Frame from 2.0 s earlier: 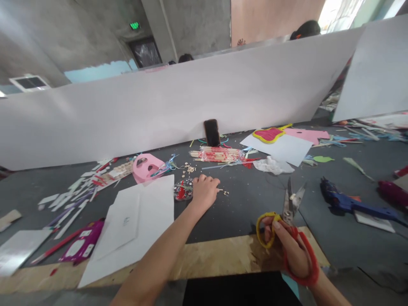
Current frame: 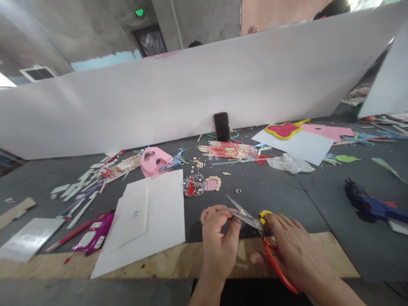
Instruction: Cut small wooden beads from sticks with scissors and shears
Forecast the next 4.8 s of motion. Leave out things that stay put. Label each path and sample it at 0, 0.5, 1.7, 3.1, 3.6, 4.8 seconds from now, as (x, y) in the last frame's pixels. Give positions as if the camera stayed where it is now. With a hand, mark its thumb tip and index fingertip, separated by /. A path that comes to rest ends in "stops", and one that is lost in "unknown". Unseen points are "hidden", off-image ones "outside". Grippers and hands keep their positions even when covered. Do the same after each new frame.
scissors with red and yellow handles: (261, 228) (264, 228) (264, 229) (264, 231) (264, 229) (293, 212)
left hand: (235, 215)/(240, 223) (239, 218)/(243, 223) (239, 217)/(241, 221) (239, 220)/(245, 229) (239, 217)/(243, 226) (221, 227)/(225, 226)
right hand: (257, 239)/(262, 222) (263, 234)/(265, 230) (268, 234)/(268, 231) (264, 239)/(266, 226) (265, 241)/(266, 228) (322, 190)/(296, 179)

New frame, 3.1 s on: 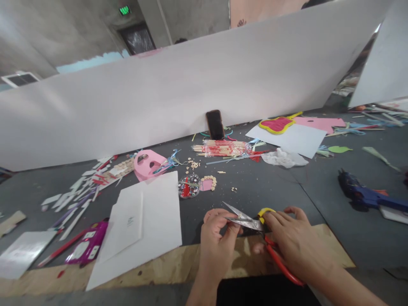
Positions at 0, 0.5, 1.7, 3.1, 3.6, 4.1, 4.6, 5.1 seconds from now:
scissors with red and yellow handles: (261, 228) (261, 226) (289, 206) (289, 206) (289, 206) (289, 206) (289, 207) (297, 240)
small wooden stick stub: hidden hidden (224, 226) (244, 233) (242, 232) (240, 234) (239, 233) (232, 222)
left hand: (234, 219)/(241, 228) (234, 216)/(239, 225) (216, 227)/(221, 226) (232, 231)/(240, 232) (231, 234)/(239, 234) (229, 233)/(237, 236) (228, 233)/(237, 233) (230, 224)/(232, 224)
right hand: (261, 236)/(262, 223) (261, 238)/(263, 224) (314, 184)/(289, 173) unknown

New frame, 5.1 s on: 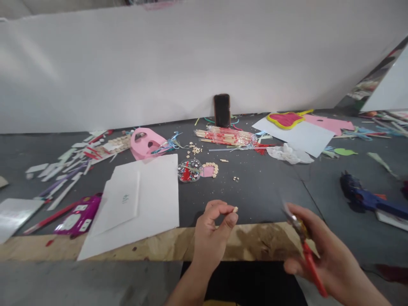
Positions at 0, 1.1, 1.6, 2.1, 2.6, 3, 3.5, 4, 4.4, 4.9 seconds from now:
scissors with red and yellow handles: (301, 234) (259, 228) (259, 226) (259, 227) (259, 227) (260, 227) (260, 228) (260, 226) (257, 224) (256, 224)
left hand: (234, 212)/(235, 212) (233, 212)/(235, 215) (234, 212)/(236, 217) (233, 214)/(236, 218) (230, 213)/(232, 214) (231, 213)/(233, 217) (233, 215)/(234, 219) (237, 218)/(238, 222) (234, 216)/(236, 220) (233, 219)/(237, 218)
right hand: (285, 254)/(285, 208) (268, 236)/(256, 211) (259, 240)/(256, 207) (268, 232)/(255, 208) (260, 236)/(254, 212) (255, 245)/(261, 209) (255, 254)/(262, 220) (252, 249)/(260, 207) (257, 238)/(257, 208) (260, 231)/(255, 216)

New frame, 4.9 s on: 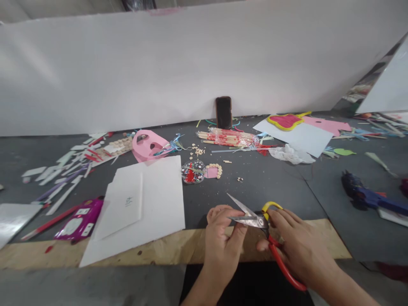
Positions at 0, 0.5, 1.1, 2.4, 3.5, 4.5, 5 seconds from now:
scissors with red and yellow handles: (264, 224) (264, 225) (264, 226) (264, 226) (266, 227) (286, 254) (310, 282)
left hand: (242, 219)/(245, 218) (244, 219)/(247, 221) (244, 219)/(248, 221) (241, 218)/(244, 220) (242, 220)/(244, 226) (261, 252)/(264, 252) (292, 292)/(296, 296)
right hand: (268, 231)/(263, 216) (269, 236)/(264, 218) (266, 232)/(264, 218) (261, 232)/(266, 223) (264, 231)/(270, 231) (281, 262)/(289, 244) (305, 292)/(312, 277)

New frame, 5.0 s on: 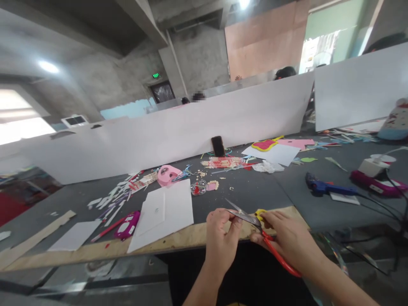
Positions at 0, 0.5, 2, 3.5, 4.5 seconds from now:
scissors with red and yellow handles: (258, 225) (253, 221) (248, 203) (249, 203) (247, 199)
left hand: (236, 216)/(240, 221) (231, 211)/(235, 213) (230, 196)/(233, 200) (229, 193)/(232, 196) (229, 193)/(231, 196)
right hand: (255, 230)/(260, 223) (248, 223)/(259, 228) (246, 206)/(252, 203) (250, 209)/(251, 203) (244, 203)/(250, 198)

